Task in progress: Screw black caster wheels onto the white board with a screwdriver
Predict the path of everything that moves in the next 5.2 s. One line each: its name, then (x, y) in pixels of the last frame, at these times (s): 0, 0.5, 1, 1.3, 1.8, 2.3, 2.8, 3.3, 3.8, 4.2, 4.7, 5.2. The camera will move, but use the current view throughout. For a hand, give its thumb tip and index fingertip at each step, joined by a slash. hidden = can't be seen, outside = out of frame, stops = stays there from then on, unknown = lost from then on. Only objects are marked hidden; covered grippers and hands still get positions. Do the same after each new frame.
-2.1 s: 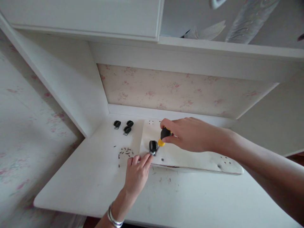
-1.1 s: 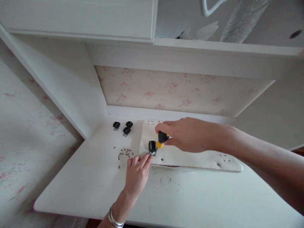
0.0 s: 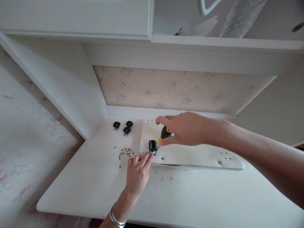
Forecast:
left hand: (149, 164)/(153, 155) (149, 164)/(153, 155) (150, 164)/(154, 155) (150, 164)/(154, 155) (150, 164)/(154, 155) (150, 164)/(154, 155) (150, 164)/(154, 155) (151, 164)/(154, 155) (150, 164)/(154, 155) (150, 164)/(154, 156) (150, 164)/(154, 156) (150, 169)/(153, 161)
right hand: (162, 141)/(162, 128) (164, 141)/(161, 131) (165, 141)/(163, 132) (162, 139)/(162, 128) (164, 141)/(162, 130) (164, 140)/(164, 129) (159, 138)/(166, 127) (160, 139)/(169, 127) (156, 139)/(169, 130) (157, 139)/(167, 130) (165, 143)/(167, 133) (165, 143)/(167, 133)

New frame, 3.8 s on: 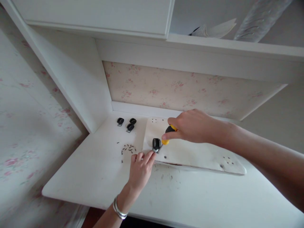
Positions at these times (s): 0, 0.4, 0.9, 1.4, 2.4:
left hand: (153, 161)/(157, 153) (152, 161)/(157, 153) (152, 161)/(157, 153) (152, 166)/(156, 158) (122, 161)/(121, 165)
right hand: (163, 136)/(175, 129) (164, 136)/(173, 129) (171, 141)/(173, 131) (171, 141)/(173, 132) (167, 143)/(179, 137)

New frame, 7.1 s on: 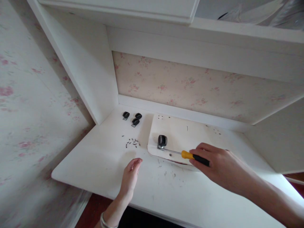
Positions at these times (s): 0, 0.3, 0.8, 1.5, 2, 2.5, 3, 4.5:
yellow and black screwdriver: (187, 155) (181, 145) (167, 132) (166, 127) (169, 126) (170, 127) (170, 129) (168, 129)
left hand: (142, 160)/(142, 161) (142, 160)/(143, 162) (139, 151)/(138, 151) (170, 127)/(164, 120) (172, 128)/(166, 118) (175, 132)/(169, 125) (172, 132)/(169, 125) (172, 134)/(169, 132)
right hand: (193, 158)/(189, 156) (186, 143)/(182, 142) (166, 124)/(160, 120) (168, 116)/(155, 113) (167, 122)/(162, 124) (172, 121)/(169, 125) (172, 124)/(165, 127) (167, 124)/(167, 123)

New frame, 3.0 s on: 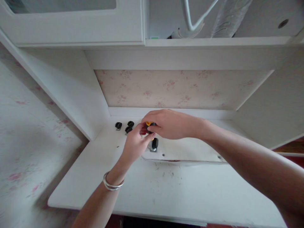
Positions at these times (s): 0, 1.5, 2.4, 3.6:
left hand: (155, 134)/(152, 128) (155, 136)/(153, 134) (156, 134)/(155, 136) (156, 135)/(150, 134)
right hand: (149, 127)/(145, 131) (145, 128)/(147, 126) (150, 125)/(147, 125) (143, 128)/(151, 124)

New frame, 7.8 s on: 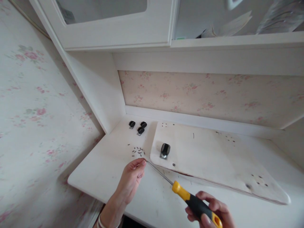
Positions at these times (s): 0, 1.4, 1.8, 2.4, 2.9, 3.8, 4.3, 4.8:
yellow and black screwdriver: hidden hidden hidden (211, 188) (201, 176) (201, 157) (194, 150) (189, 145)
small dark screw: (145, 160) (143, 154) (149, 154) (173, 153) (170, 149) (172, 155) (170, 154) (169, 154)
left hand: (146, 162)/(145, 167) (144, 158)/(141, 164) (149, 158)/(149, 161) (153, 165)/(155, 165) (149, 165)/(150, 165) (146, 168)/(147, 167) (144, 170)/(145, 169) (143, 170)/(144, 169)

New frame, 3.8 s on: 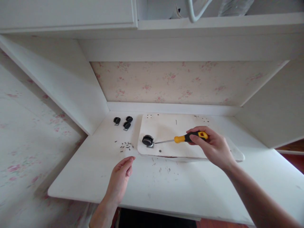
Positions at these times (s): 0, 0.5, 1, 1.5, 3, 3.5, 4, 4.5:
yellow and black screwdriver: (181, 139) (174, 134) (169, 131) (156, 126) (153, 125) (154, 126) (155, 125) (157, 126)
left hand: (133, 160)/(134, 159) (131, 162)/(133, 161) (131, 163)/(132, 161) (129, 156)/(131, 156) (156, 122)/(150, 122) (158, 123)/(151, 122) (158, 123)/(151, 122) (159, 125)/(153, 121)
right hand: (192, 135)/(190, 131) (182, 128)/(180, 125) (174, 123)/(174, 121) (154, 115)/(151, 110) (146, 116)/(151, 113) (149, 117)/(150, 112) (152, 117)/(155, 112) (152, 109)/(157, 110)

